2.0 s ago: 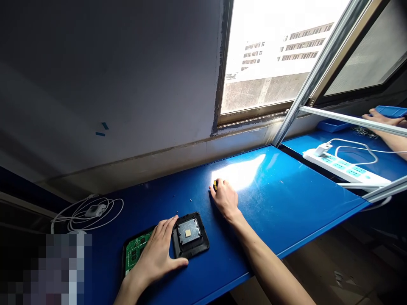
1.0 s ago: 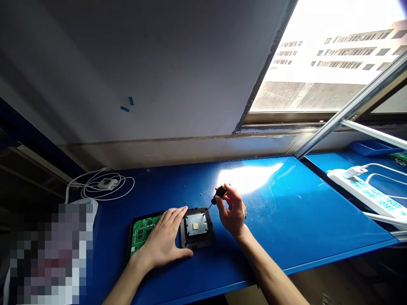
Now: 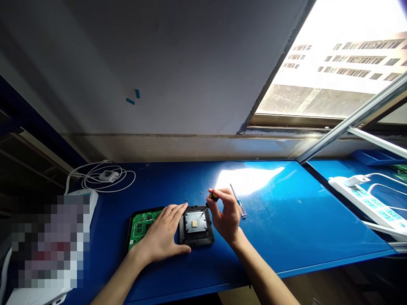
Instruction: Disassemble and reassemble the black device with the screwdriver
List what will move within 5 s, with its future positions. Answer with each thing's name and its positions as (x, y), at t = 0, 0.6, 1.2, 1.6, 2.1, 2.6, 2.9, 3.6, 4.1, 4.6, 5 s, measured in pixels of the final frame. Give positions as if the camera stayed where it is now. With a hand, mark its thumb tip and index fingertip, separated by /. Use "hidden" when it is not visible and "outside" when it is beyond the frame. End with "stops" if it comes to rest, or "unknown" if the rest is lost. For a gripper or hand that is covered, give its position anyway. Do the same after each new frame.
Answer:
left hand: (189, 249)/(190, 205) (189, 249)/(190, 205) (190, 249)/(191, 206) (188, 250)/(190, 206) (188, 249)/(190, 206) (188, 250)/(190, 207) (188, 250)/(191, 206) (188, 251)/(192, 213) (189, 251)/(191, 216) (187, 251)/(188, 227) (187, 250)/(188, 227)
right hand: (210, 199)/(212, 193) (218, 197)/(212, 191) (215, 201)/(210, 195) (217, 203)/(208, 196) (215, 201)/(207, 193) (213, 197)/(206, 189) (213, 196)/(209, 190) (215, 199)/(213, 192) (218, 204)/(215, 194) (218, 202)/(218, 194) (218, 198)/(222, 188)

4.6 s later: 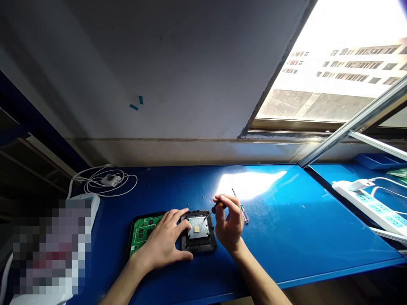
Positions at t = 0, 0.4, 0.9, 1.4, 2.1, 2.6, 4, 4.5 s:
black and yellow screwdriver: (214, 208) (218, 204) (225, 200) (222, 195) (223, 196) (222, 195) (231, 193) (231, 218)
left hand: (189, 258)/(190, 233) (189, 257)/(190, 233) (187, 254)/(190, 231) (187, 252)/(189, 231) (186, 250)/(190, 230) (186, 249)/(190, 230) (205, 216)/(205, 209) (191, 255)/(191, 211)
right hand: (220, 207)/(221, 198) (220, 203)/(224, 192) (227, 197)/(235, 185) (225, 191)/(229, 182) (226, 194)/(230, 184) (226, 192)/(230, 182) (233, 186)/(238, 177) (227, 213)/(237, 203)

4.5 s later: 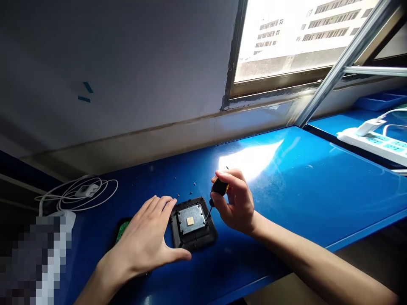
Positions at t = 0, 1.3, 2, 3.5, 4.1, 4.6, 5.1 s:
black and yellow screwdriver: (216, 195) (201, 208) (199, 215) (200, 213) (203, 209) (201, 212) (199, 215)
left hand: (187, 254)/(181, 202) (191, 258)/(180, 214) stops
right hand: (213, 192)/(217, 173) (208, 196)/(199, 185) (213, 201)/(200, 196) (216, 200)/(201, 193) (211, 196)/(205, 188) (207, 197)/(201, 189) (209, 202)/(199, 195)

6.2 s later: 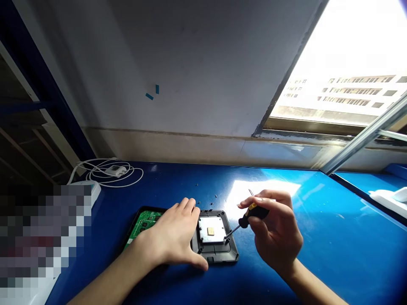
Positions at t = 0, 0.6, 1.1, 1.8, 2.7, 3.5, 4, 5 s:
black and yellow screwdriver: (245, 220) (245, 219) (245, 211) (228, 214) (226, 214) (201, 202) (208, 209) (209, 211)
right hand: (253, 213)/(255, 200) (261, 212)/(256, 197) (255, 207)/(260, 189) (240, 212)/(245, 198) (239, 213)/(244, 200) (196, 202)/(191, 194) (217, 201)/(202, 195) (215, 201)/(204, 197)

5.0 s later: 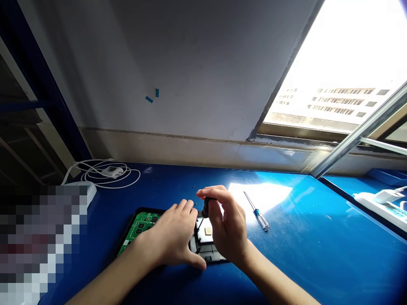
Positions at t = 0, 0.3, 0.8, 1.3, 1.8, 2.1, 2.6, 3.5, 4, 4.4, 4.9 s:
black and yellow screwdriver: (206, 210) (202, 210) (207, 208) (207, 209) (206, 211) (205, 210) (201, 213) (207, 210) (207, 211) (206, 210) (224, 193)
left hand: (206, 271)/(197, 224) (207, 272)/(199, 224) (207, 271)/(198, 225) (207, 272)/(199, 224) (206, 270)/(199, 221) (206, 272)/(200, 220) (206, 271)/(199, 222) (206, 271)/(196, 224) (206, 270)/(195, 226) (206, 270)/(196, 225) (205, 262)/(195, 226)
right hand: (212, 200)/(201, 196) (199, 207)/(198, 201) (202, 201)/(199, 194) (205, 199)/(201, 196) (212, 198)/(202, 197) (210, 204)/(201, 199) (207, 202)/(202, 198) (217, 196)/(209, 192) (220, 199)/(207, 191) (214, 200)/(206, 188) (229, 186)/(232, 173)

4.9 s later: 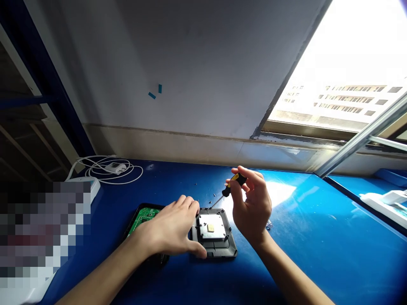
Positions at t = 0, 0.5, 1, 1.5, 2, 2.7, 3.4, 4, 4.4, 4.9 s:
black and yellow screwdriver: (228, 190) (243, 193) (269, 188) (274, 188) (245, 197) (259, 200) (259, 200) (259, 200) hidden hidden
metal plate with yellow pad: (211, 227) (211, 227) (211, 227) (211, 227) (211, 227) (211, 228) (210, 227) (213, 219) (216, 218) (217, 219)
left hand: (206, 258)/(197, 222) (195, 228)/(195, 228) (196, 213)/(196, 218) (204, 197)/(201, 201) (204, 238)/(202, 211) (203, 236)/(206, 220) (205, 237)/(206, 220) (205, 227)/(210, 208) (208, 223)/(212, 205) (209, 223)/(211, 204)
right hand: (232, 183)/(235, 170) (237, 184)/(241, 174) (246, 180)/(250, 172) (242, 176)/(243, 169) (234, 181)/(234, 177) (220, 202)/(218, 195) (216, 241)/(213, 219) (217, 231)/(218, 207) (221, 226)/(224, 205) (222, 229)/(227, 206)

